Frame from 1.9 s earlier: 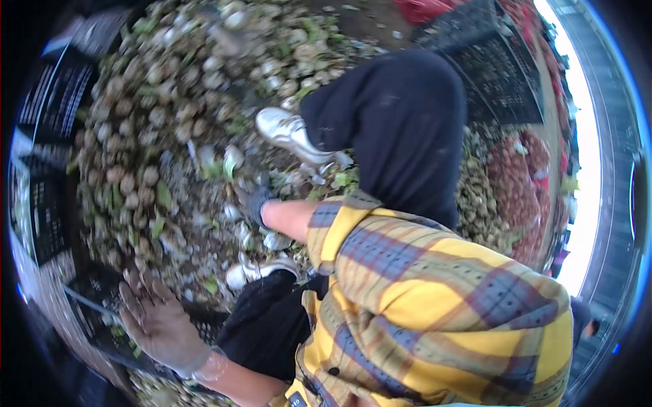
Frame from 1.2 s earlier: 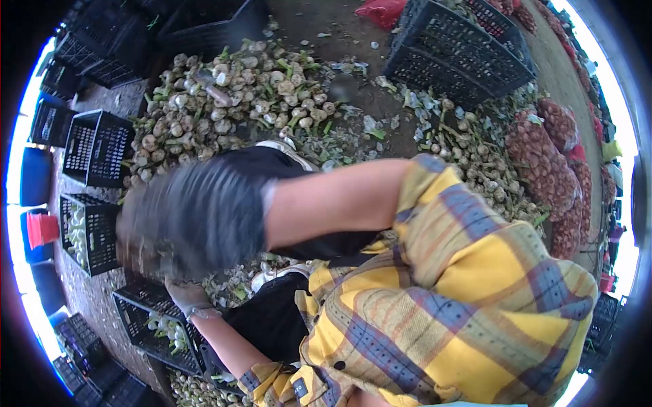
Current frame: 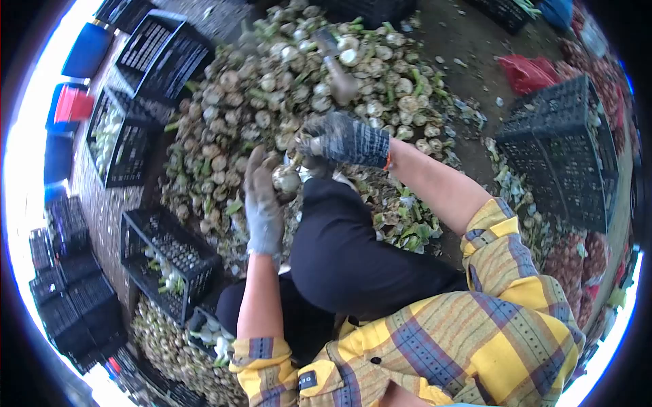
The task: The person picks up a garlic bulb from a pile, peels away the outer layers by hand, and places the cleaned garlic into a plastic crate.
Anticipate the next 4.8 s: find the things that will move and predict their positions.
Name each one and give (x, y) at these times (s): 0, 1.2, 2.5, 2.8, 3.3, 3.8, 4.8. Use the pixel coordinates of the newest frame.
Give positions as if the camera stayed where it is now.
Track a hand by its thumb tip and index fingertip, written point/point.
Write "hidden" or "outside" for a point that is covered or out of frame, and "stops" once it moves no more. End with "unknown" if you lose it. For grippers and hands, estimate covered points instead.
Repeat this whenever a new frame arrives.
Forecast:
garlic bulb with slim green stalk: (287, 178) (231, 201) (238, 189) (241, 188) (244, 190) (242, 188) (211, 206)
small paring knife: hidden (238, 190) (249, 179) (251, 176) (253, 176) (252, 176) (245, 190)
left hand: (259, 170)/(262, 154) (205, 192)/(220, 176) (218, 192)/(229, 182) (221, 191)/(230, 182) (230, 194)/(237, 184) (233, 192)/(236, 182) (192, 203)/(210, 191)
right hand: (301, 144)/(303, 152) (231, 195)/(235, 195) (244, 181)/(247, 175) (247, 178)/(249, 175) (252, 184)/(249, 181) (250, 176)/(244, 179) (250, 196)/(249, 191)

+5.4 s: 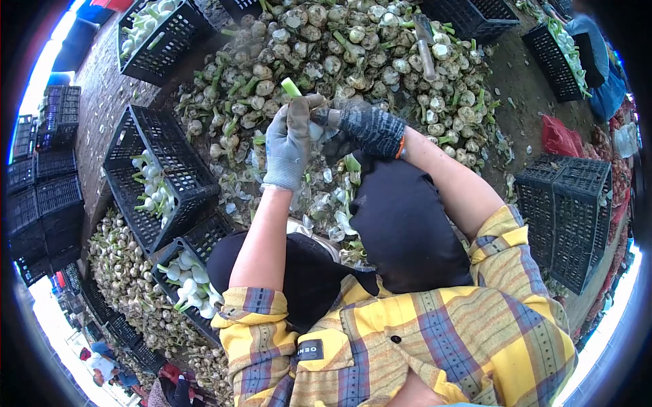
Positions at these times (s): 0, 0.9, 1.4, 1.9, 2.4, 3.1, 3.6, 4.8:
garlic bulb with slim green stalk: (308, 120) (309, 119) (308, 117) (305, 116) (304, 115) (287, 122) (295, 132) hidden
small paring knife: (321, 116) (323, 105) (321, 117) (335, 104) (347, 100) (322, 121) (318, 126) hidden
left hand: (297, 101)/(317, 104) (296, 97)/(306, 96) (297, 97)/(296, 94) (288, 94)/(298, 90) (288, 96)/(291, 92) (266, 104)/(281, 95) (281, 108)/(288, 108) (243, 116)/(261, 107)
right hand: (319, 125)/(307, 117) (326, 124)/(314, 109) (321, 123)/(318, 121) (329, 109)/(321, 113) (339, 98)/(335, 94) (327, 122)/(323, 118) (316, 126)/(320, 122) (354, 73)/(372, 72)

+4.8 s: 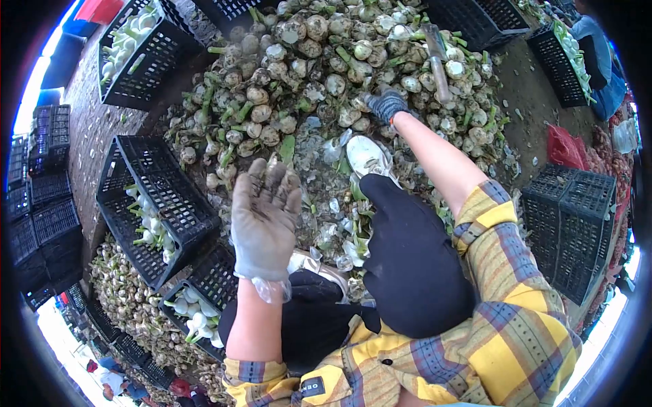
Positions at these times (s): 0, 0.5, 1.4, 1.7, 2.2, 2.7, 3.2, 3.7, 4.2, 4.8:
garlic bulb with leafy green stalk: (361, 104) (344, 124) (224, 195) (251, 191) (272, 191) (283, 185) (274, 177) (278, 177) (282, 179) (233, 186)
small paring knife: hidden hidden hidden (272, 176) (287, 183) (302, 170) (304, 157) (307, 149) (315, 150) (302, 161)
left hand: (242, 180)/(262, 166) (266, 168)/(279, 159) (182, 201)/(207, 183) (213, 204)/(218, 176) (242, 197)/(244, 173) (256, 184)/(255, 164) (258, 180)/(270, 166) (249, 181)/(276, 168) (262, 181)/(277, 166) (206, 184)/(224, 170)
right hand: (361, 96)/(380, 92) (345, 112)/(353, 110) (287, 215)/(295, 197) (260, 187)/(273, 189) (277, 189)/(287, 189) (293, 174)/(297, 165) (301, 161)/(300, 158) (307, 163)/(301, 163) (310, 177)/(296, 160) (313, 166)/(308, 177)

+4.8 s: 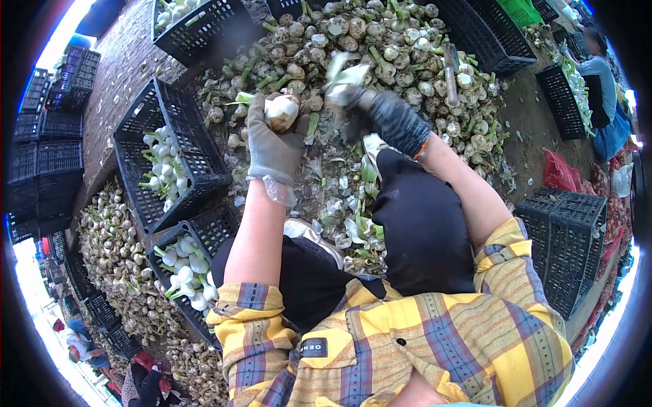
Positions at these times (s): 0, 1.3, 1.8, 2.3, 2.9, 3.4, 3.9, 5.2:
garlic bulb with leafy green stalk: (280, 111) (316, 117) (323, 118) (322, 112) (319, 119) (319, 119) (311, 117) (273, 133)
small paring knife: (346, 96) (344, 115) (345, 109) (344, 115) (342, 114) (342, 113) (349, 108) (354, 128)
left hand: (261, 99)/(278, 94) (305, 91)/(315, 92) (309, 93)/(324, 94) (308, 92)/(307, 89) (305, 90)/(311, 92) (303, 91)/(313, 91) (294, 90)/(302, 94) (253, 116)/(266, 117)
right hand: (355, 98)/(346, 111) (340, 113)/(338, 117) (343, 111)/(331, 113) (342, 107)/(338, 109) (339, 109)/(326, 109) (339, 119)/(329, 113) (343, 107)/(339, 107) (350, 125)/(347, 124)

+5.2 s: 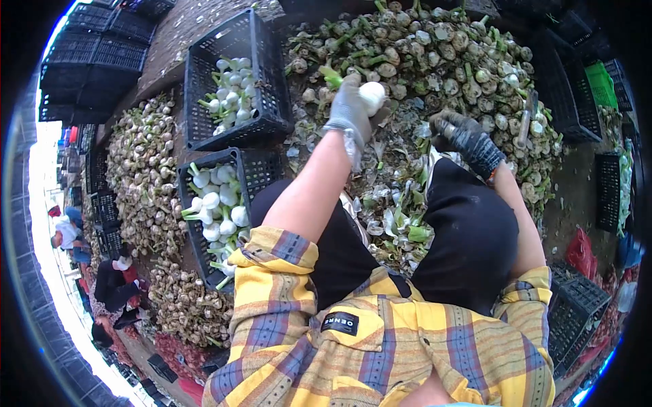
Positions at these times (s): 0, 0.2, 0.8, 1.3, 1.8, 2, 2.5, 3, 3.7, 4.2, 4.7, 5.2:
garlic bulb with leafy green stalk: (369, 98) (302, 97) hidden hidden hidden hidden hidden hidden hidden hidden hidden hidden
large garlic bulb with green stalk: hidden hidden hidden (450, 115) (434, 110) (413, 93) (405, 101) (408, 100) (418, 102) (425, 100) (423, 94) (427, 84)
small paring knife: (441, 125) (437, 125) hidden hidden hidden (419, 100) (417, 98) (423, 101) (436, 96) (446, 96) (456, 92) (466, 90)
left hand: (357, 74)/(367, 81) (287, 81)/(301, 84) (217, 136)/(229, 133) (397, 90)/(405, 93) (401, 90)/(404, 92) (406, 84)/(401, 85) (396, 78)/(391, 72) (398, 74)/(395, 75) (415, 81)/(414, 89) (419, 84)/(415, 88) (413, 78)/(423, 82) (406, 78)/(411, 80)
right hand: (440, 121)/(435, 119) (435, 124)/(429, 126) (477, 131)/(468, 138) (451, 122)/(461, 113) (429, 113)/(439, 109) (416, 96)/(412, 97) (415, 101)/(412, 102) (423, 103)/(422, 105) (435, 99)/(432, 104) (436, 117)/(436, 99) (451, 91)/(439, 89) (440, 98)/(447, 86)

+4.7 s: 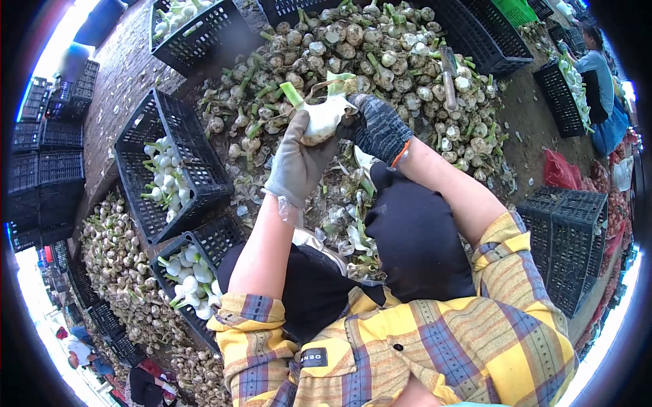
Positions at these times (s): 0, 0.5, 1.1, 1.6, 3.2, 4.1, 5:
large garlic bulb with green stalk: (319, 121) (320, 107) (300, 126) (277, 127) (314, 131) (312, 138) (309, 131)
small paring knife: (352, 101) (362, 93) (348, 128) (337, 154) (336, 125) (329, 127) (341, 108)
left hand: (302, 112)/(315, 108) (297, 112)/(306, 109) (283, 109)/(300, 105) (244, 110)/(271, 108) (305, 109)/(301, 107) (290, 105)/(302, 103) (290, 107)/(300, 107)
right hand: (346, 103)/(335, 106) (339, 115)/(342, 98) (353, 96)/(343, 93) (333, 151)/(332, 143) (332, 123)/(335, 126) (325, 145)/(315, 132) (335, 111)/(325, 115)

